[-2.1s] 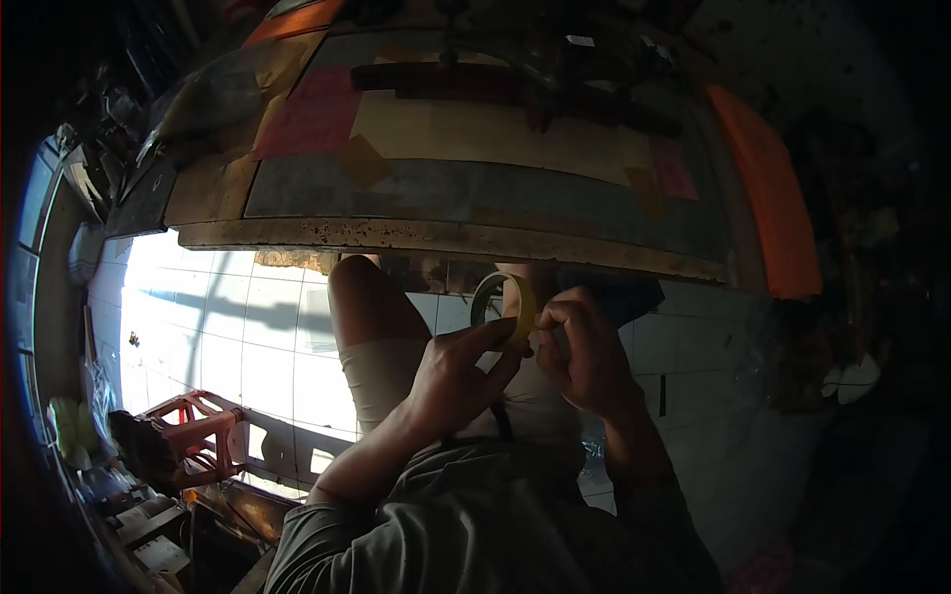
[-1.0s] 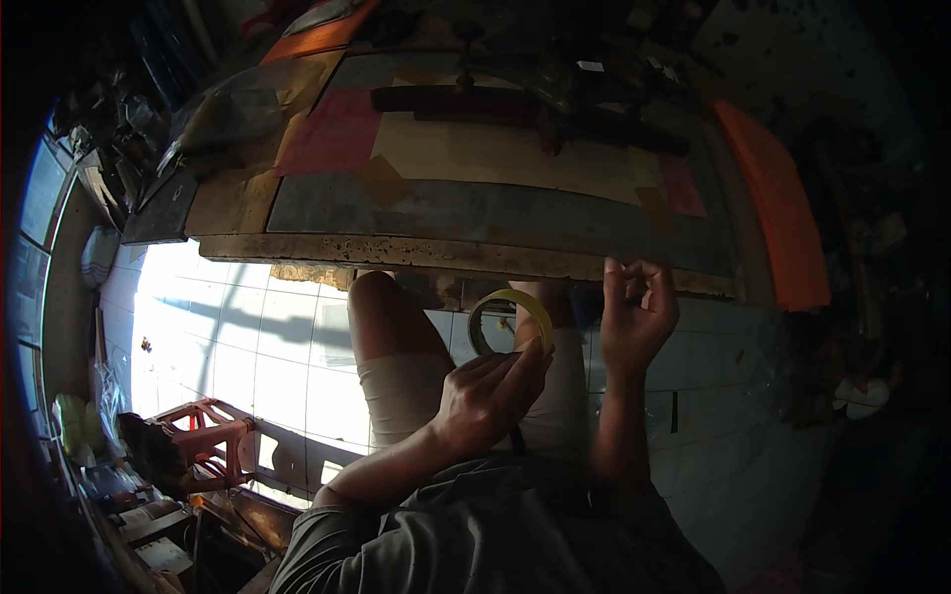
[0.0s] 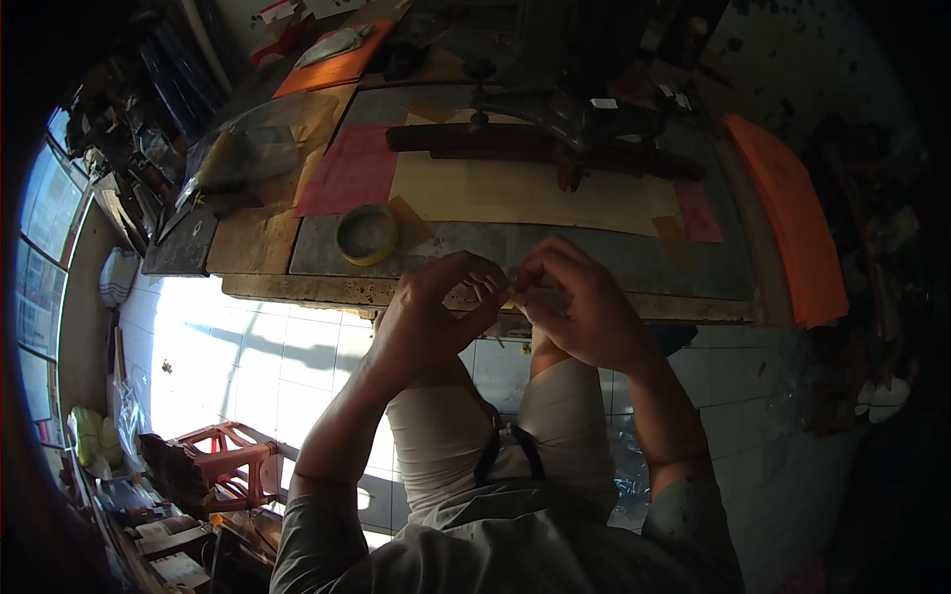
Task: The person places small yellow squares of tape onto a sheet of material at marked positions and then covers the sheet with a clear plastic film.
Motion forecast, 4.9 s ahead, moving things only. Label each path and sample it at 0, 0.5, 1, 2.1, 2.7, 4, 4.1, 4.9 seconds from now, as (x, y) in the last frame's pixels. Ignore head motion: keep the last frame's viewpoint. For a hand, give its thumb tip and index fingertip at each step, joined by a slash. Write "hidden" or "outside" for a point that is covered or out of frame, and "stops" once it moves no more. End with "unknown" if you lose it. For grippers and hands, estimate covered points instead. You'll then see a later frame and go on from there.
yellow tape roll: (369, 235) (369, 235) (369, 235) (369, 235) (369, 235) (369, 235) (369, 235) (404, 288)
small yellow tape square: (508, 293) (468, 196) (467, 196) (465, 194) (460, 190) stops
left hand: (501, 300)/(501, 284) (442, 193)/(441, 183) (448, 189)/(446, 186) (449, 188)/(447, 185) (447, 197)/(444, 165) (447, 236)/(445, 187) (445, 236)/(446, 189) (416, 323)/(419, 315)
right hand: (519, 306)/(524, 285) (493, 245)/(490, 204) (488, 246)/(484, 203) (487, 243)/(479, 207) (481, 244)/(475, 200) (478, 247)/(482, 210) (477, 247)/(481, 209) (533, 400)/(538, 367)

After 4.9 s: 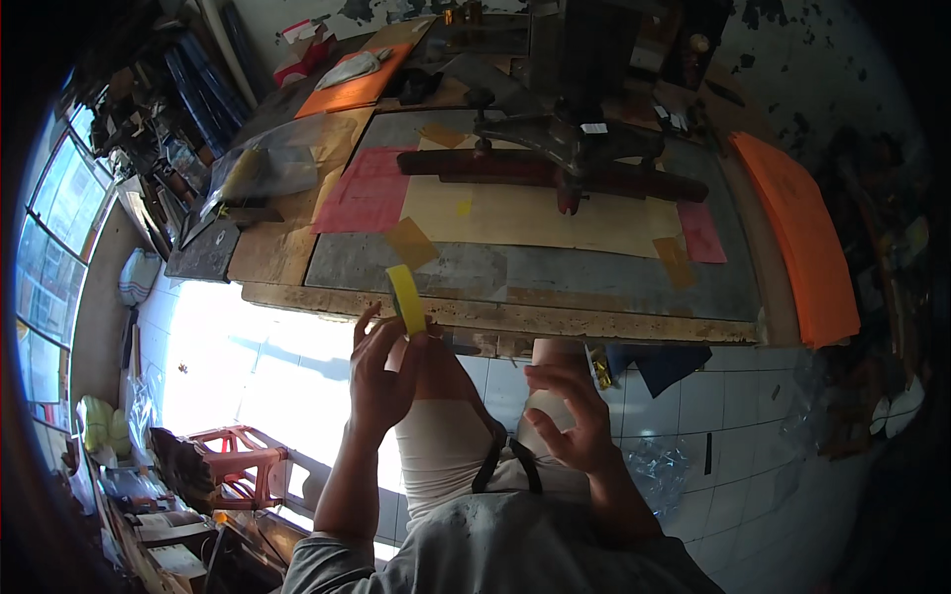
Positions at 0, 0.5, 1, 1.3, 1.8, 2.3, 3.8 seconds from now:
yellow tape roll: (406, 303) (471, 361) (478, 369) (468, 371) (468, 369) (485, 410) (342, 273)
left hand: (415, 336)/(419, 328) (498, 405)/(489, 383) (490, 410)/(491, 392) (486, 404)/(482, 381) (495, 407)/(485, 362) (511, 439)/(515, 418) (444, 297)/(442, 286)
right hand: (524, 413)/(530, 381) (507, 391)/(499, 370) (511, 395)/(515, 383) (508, 410)/(513, 393) (498, 388)/(516, 387) (550, 313)/(563, 315) (494, 327)/(487, 299)

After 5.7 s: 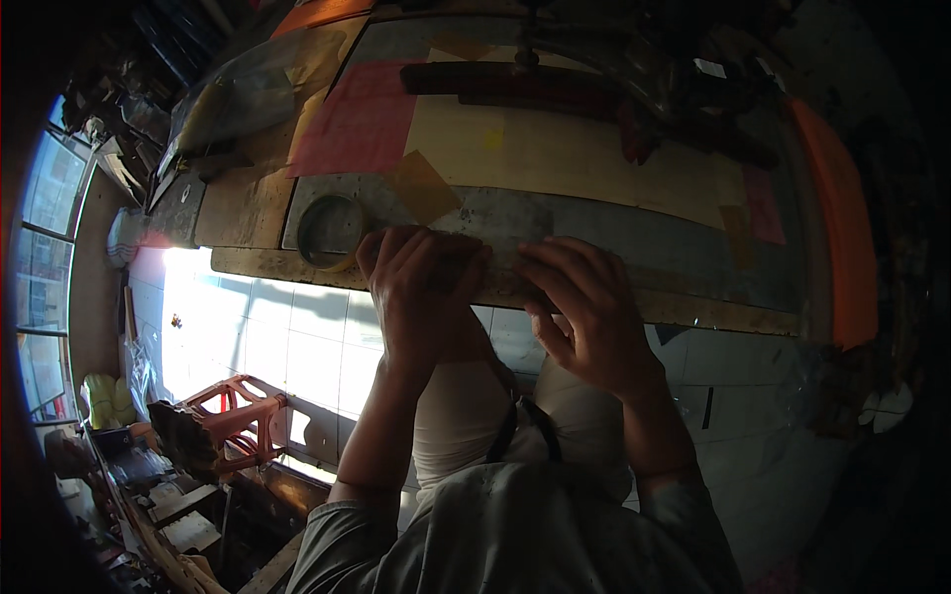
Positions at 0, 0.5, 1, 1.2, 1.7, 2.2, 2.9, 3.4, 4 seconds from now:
yellow tape roll: (334, 232) (334, 232) (334, 232) (334, 232) (334, 232) (380, 264) (480, 345) (468, 346) (480, 356)
left hand: (481, 256)/(468, 249) (483, 256)/(470, 225) (480, 229)/(459, 194) (479, 244)/(461, 208) (447, 266)/(444, 243) (379, 304)/(373, 281) (499, 385)/(506, 368) (497, 374)/(492, 348) (520, 389)/(511, 357)
right hand: (536, 312)/(528, 270) (537, 305)/(529, 271) (536, 302)/(528, 268) (535, 304)/(530, 266) (544, 366)/(545, 324) (537, 385)/(540, 347) (540, 368)/(551, 356) (537, 389)/(547, 375) (529, 377)/(559, 388)

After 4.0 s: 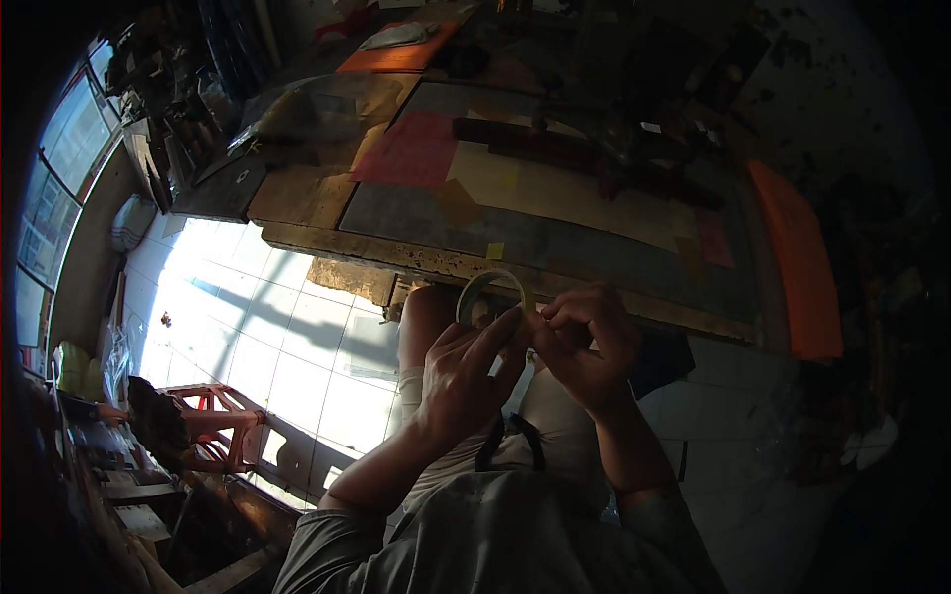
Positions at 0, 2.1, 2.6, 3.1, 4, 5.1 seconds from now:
yellow tape roll: (495, 307) (412, 234) stops
small yellow tape square: hidden (526, 128) (545, 154) (541, 151) hidden hidden
left hand: (520, 342)/(518, 304) (521, 115)/(521, 123) (537, 149)/(539, 155) (536, 146)/(537, 149) (536, 146)/(539, 147) (542, 149)/(550, 155)
right hand: (530, 319)/(552, 320) (589, 331)/(612, 302) (603, 408)/(628, 383) (601, 356)/(608, 336) (596, 374)/(611, 355) (604, 346)/(612, 331)

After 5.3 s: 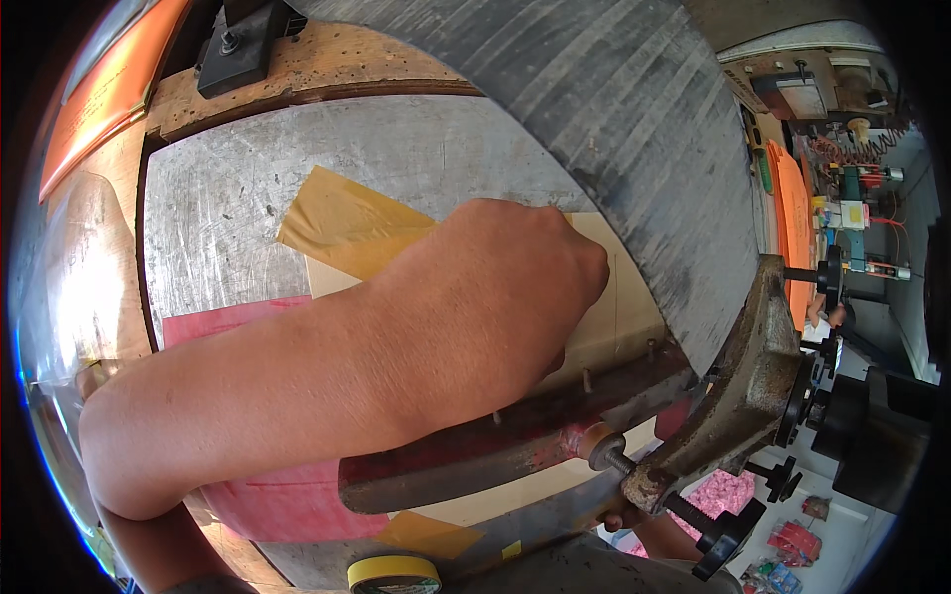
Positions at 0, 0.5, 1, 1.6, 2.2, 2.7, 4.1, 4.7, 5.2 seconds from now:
yellow tape roll: (394, 576) (394, 576) (394, 576) (394, 576) (394, 576) (394, 576) (394, 576) (390, 581) (624, 578)
left hand: (543, 327)/(554, 299) (540, 360)/(561, 302) (532, 340)/(537, 308) (536, 350)/(551, 289) (529, 352)/(542, 303) (559, 316)/(546, 275) (261, 449)/(222, 414) (408, 573)/(402, 574) (598, 569)/(601, 555)
right hand: (612, 501)/(619, 483) (613, 504)/(621, 483) (610, 495)/(617, 481) (611, 496)/(623, 484) (612, 496)/(623, 482) (608, 508)/(624, 483) (595, 490)/(615, 465) (605, 520)/(619, 508) (624, 578)/(655, 578)

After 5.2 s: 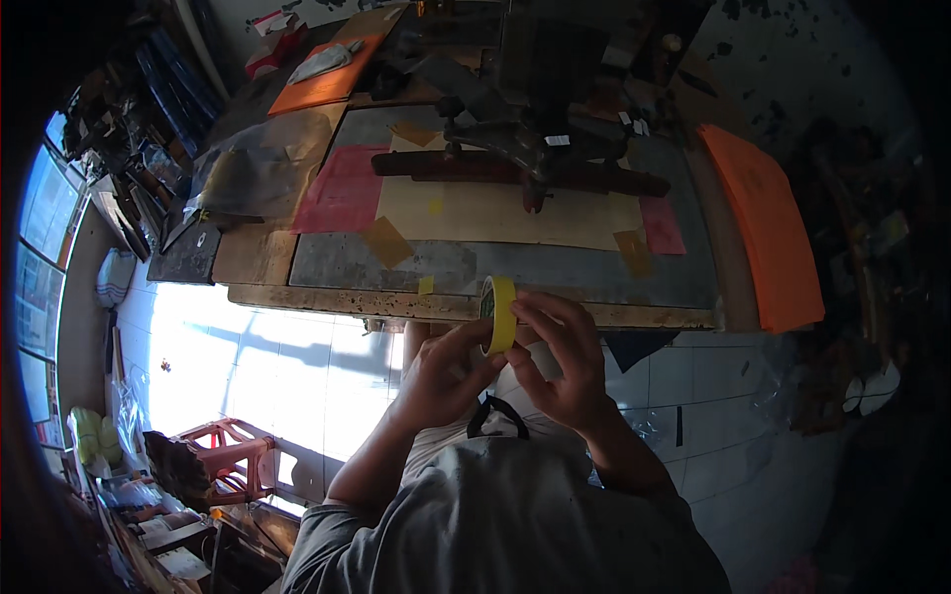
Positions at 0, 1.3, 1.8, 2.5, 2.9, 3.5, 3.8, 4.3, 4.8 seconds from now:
yellow tape roll: (498, 315) (498, 312) (503, 312) (517, 308) (510, 311) (515, 315) stops
left hand: (498, 361)/(496, 325) (514, 354)/(524, 308) (516, 360)/(518, 305) (522, 351)/(510, 282) (518, 351)/(520, 292) (527, 348)/(504, 276) (530, 349)/(515, 277) (535, 345)/(526, 281) (540, 343)/(525, 277)
right hand: (513, 354)/(521, 302) (532, 347)/(537, 333) (536, 341)/(541, 329) (545, 332)/(554, 315) (545, 327)/(554, 318) (549, 339)/(567, 312) (540, 334)/(552, 318) (542, 331)/(556, 321) (547, 329)/(562, 321)

